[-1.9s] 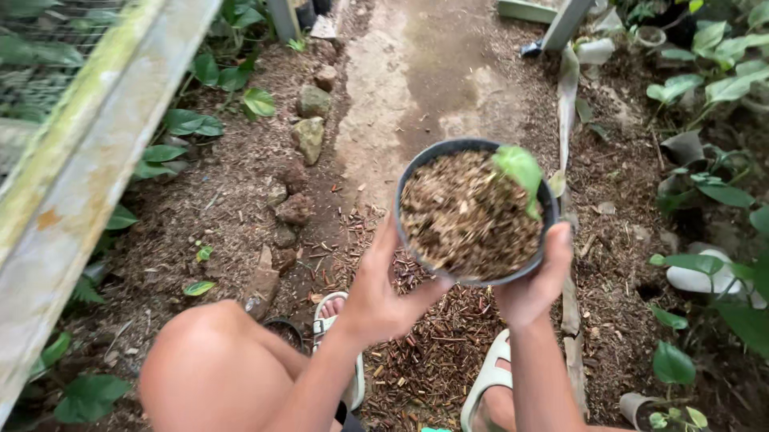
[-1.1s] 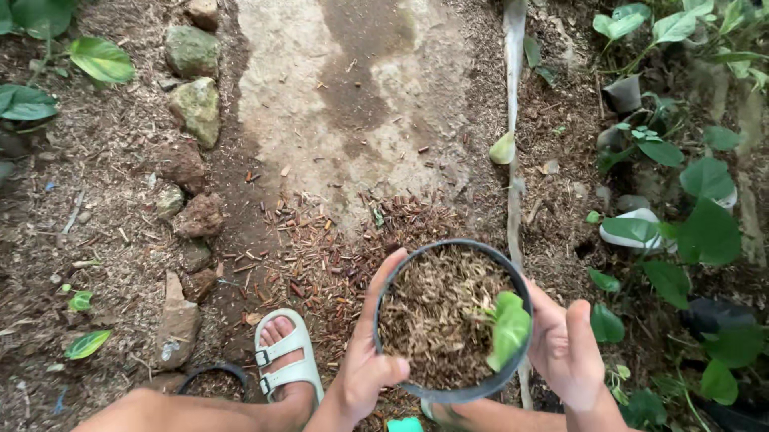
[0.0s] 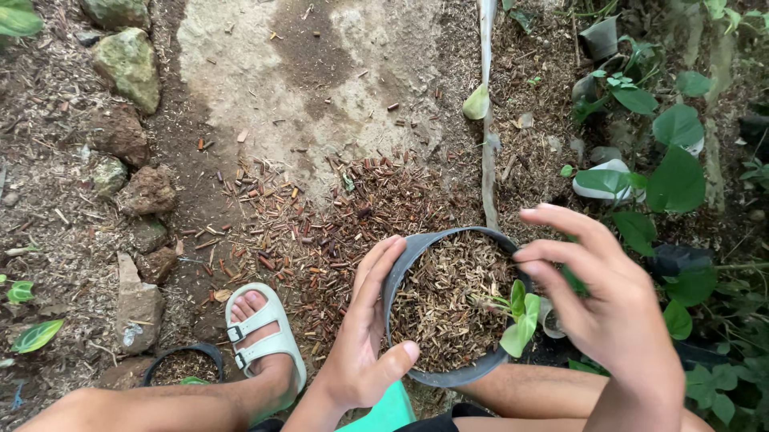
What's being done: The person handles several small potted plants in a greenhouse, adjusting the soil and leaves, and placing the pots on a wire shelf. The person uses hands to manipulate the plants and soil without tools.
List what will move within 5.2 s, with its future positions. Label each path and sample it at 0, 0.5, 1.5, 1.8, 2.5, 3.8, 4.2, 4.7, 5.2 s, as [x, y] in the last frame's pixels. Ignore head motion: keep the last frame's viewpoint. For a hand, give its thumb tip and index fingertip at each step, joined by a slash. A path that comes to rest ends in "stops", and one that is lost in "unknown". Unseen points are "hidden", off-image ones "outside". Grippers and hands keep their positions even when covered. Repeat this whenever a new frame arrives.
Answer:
black pot with small light-green seedling: [457, 306] [453, 298] [457, 282] [450, 273] [458, 276] [458, 277] [451, 277] [442, 267] [433, 265]
left hand: [413, 348]/[397, 241] [386, 300]/[402, 254] [405, 298]/[395, 246] [397, 295]/[388, 242] [406, 296]/[391, 241] [406, 303]/[388, 241] [405, 302]/[386, 236] [400, 300]/[374, 235] [399, 312]/[357, 241]
right hand: [528, 265]/[523, 250] [539, 289]/[536, 267] [532, 262]/[522, 250] [539, 274]/[533, 254] [520, 258]/[507, 226] [520, 256]/[521, 251] [560, 241]/[556, 235] [556, 288]/[557, 259] [476, 274]/[480, 264]

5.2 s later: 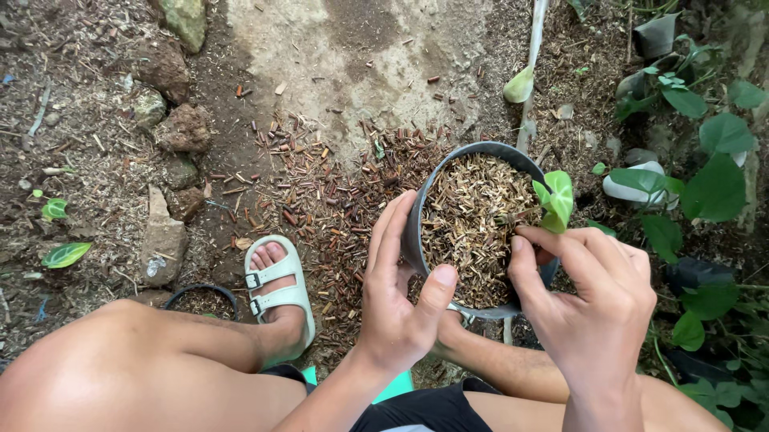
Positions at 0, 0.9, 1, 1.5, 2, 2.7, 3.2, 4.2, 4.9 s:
black pot with small light-green seedling: [483, 230] [478, 222] [478, 226] [481, 224] [501, 242] [488, 232] [478, 231] [491, 295] [498, 302]
left hand: [447, 269]/[408, 198] [431, 263]/[399, 194] [435, 265]/[399, 194] [419, 252]/[407, 191] [461, 276]/[429, 198] [406, 251]/[411, 194] [393, 258]/[406, 196] [420, 293]/[439, 215] [431, 290]/[452, 221]
right hand: [523, 245]/[530, 236] [545, 287]/[553, 255] [528, 261]/[539, 241] [601, 245]/[602, 221] [555, 241]/[554, 219] [663, 203]/[668, 165] [619, 243]/[579, 192] [580, 263]/[593, 240] [581, 265]/[586, 240]

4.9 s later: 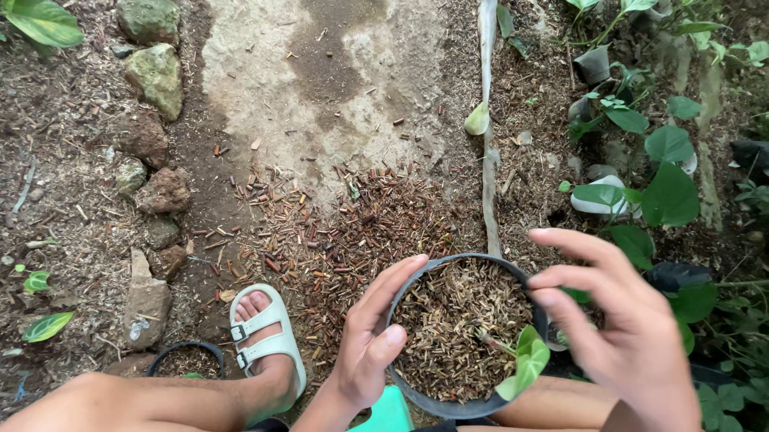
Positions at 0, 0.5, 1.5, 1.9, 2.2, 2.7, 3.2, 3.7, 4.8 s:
black pot with small light-green seedling: [465, 335] [440, 316] [426, 271] [426, 261] [429, 268] [431, 267] [436, 275] [460, 273] [451, 265]
left hand: [399, 332]/[417, 261] [363, 312]/[389, 256] [349, 278]/[374, 250] [383, 279]/[371, 235] [377, 268]/[375, 234] [361, 271]/[368, 230] [383, 275]/[371, 244] [381, 280]/[377, 243] [400, 312]/[348, 236]
right hand: [536, 289]/[535, 266] [516, 298]/[512, 268] [517, 255]/[456, 244] [504, 264]/[464, 251] [506, 279]/[469, 251] [506, 269]/[471, 247] [513, 254]/[480, 241] [541, 252]/[504, 237] [489, 350]/[486, 330]

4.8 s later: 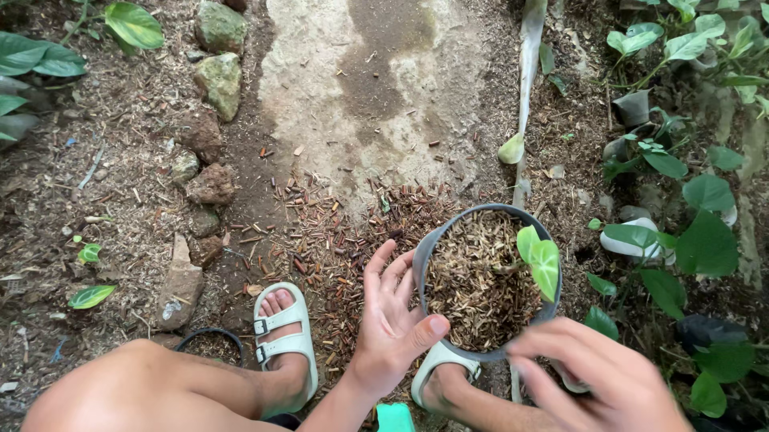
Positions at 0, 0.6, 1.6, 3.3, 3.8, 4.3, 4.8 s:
black pot with small light-green seedling: [488, 282] [466, 261] [307, 201] [209, 290] stops
black pot with large white-veined leaf plant: hidden hidden hidden hidden outside hidden [469, 281]
left hand: [439, 319]/[391, 243] [413, 302]/[386, 241] [255, 265]/[266, 189] outside unknown
right hand: [520, 368]/[519, 348] [594, 272]/[532, 241] [514, 256]/[517, 250] unknown

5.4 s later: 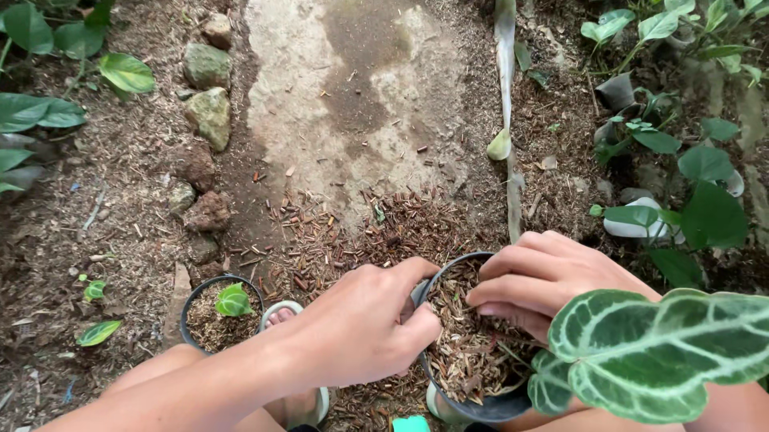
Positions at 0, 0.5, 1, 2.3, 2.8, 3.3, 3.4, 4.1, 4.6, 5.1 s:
black pot with large white-veined leaf plant: [484, 336] [485, 336] [489, 335] [499, 349] [492, 346] [491, 339] [490, 334] [485, 327] [468, 264] [479, 243]
left hand: [428, 315]/[434, 285] [431, 315]/[425, 296] [434, 315]/[430, 293] [433, 325]/[449, 298] [424, 320]/[441, 295] [422, 309]/[444, 282] [420, 308]/[440, 281] [418, 305]/[436, 280] [417, 277]/[408, 237] [436, 280]/[411, 240]
right hand: [492, 317]/[467, 297] [505, 318]/[478, 303] [501, 309]/[488, 288] [543, 321]/[477, 288] [530, 299]/[517, 279] [519, 308]/[502, 275] [532, 304]/[520, 274] [527, 296]/[519, 271] [593, 277]/[592, 248] [512, 291]/[526, 278]

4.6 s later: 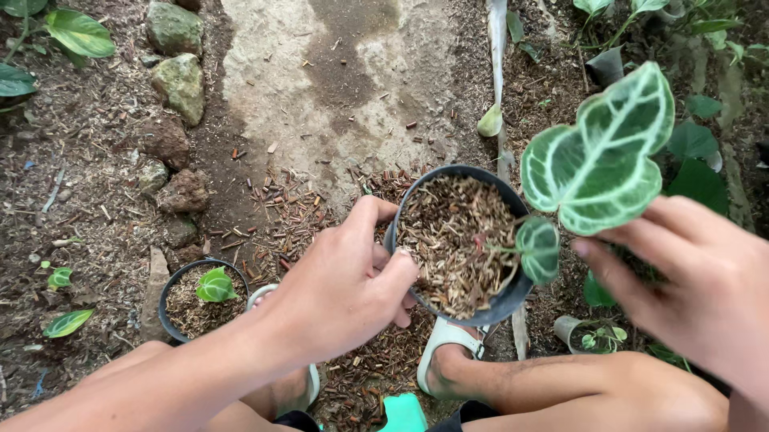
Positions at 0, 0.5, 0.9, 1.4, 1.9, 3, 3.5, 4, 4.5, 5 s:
black pot with large white-veined leaf plant: [463, 245] [473, 223] [474, 223] [491, 238] [490, 244] [502, 289] hidden hidden [455, 267] [468, 296]
left hand: [411, 258]/[400, 218] [431, 262]/[404, 221] [430, 260]/[404, 216] [437, 271]/[417, 222] [434, 274]/[417, 224] [446, 294]/[444, 245] unknown
right hand: [585, 257]/[584, 228] [505, 272]/[519, 259] [519, 291]/[518, 268] [509, 333]/[488, 291] [594, 337]/[578, 307] [548, 257]/[538, 232] [531, 150]/[510, 111] [479, 93]/[446, 41] [555, 262]/[521, 226] [454, 289]/[433, 253]

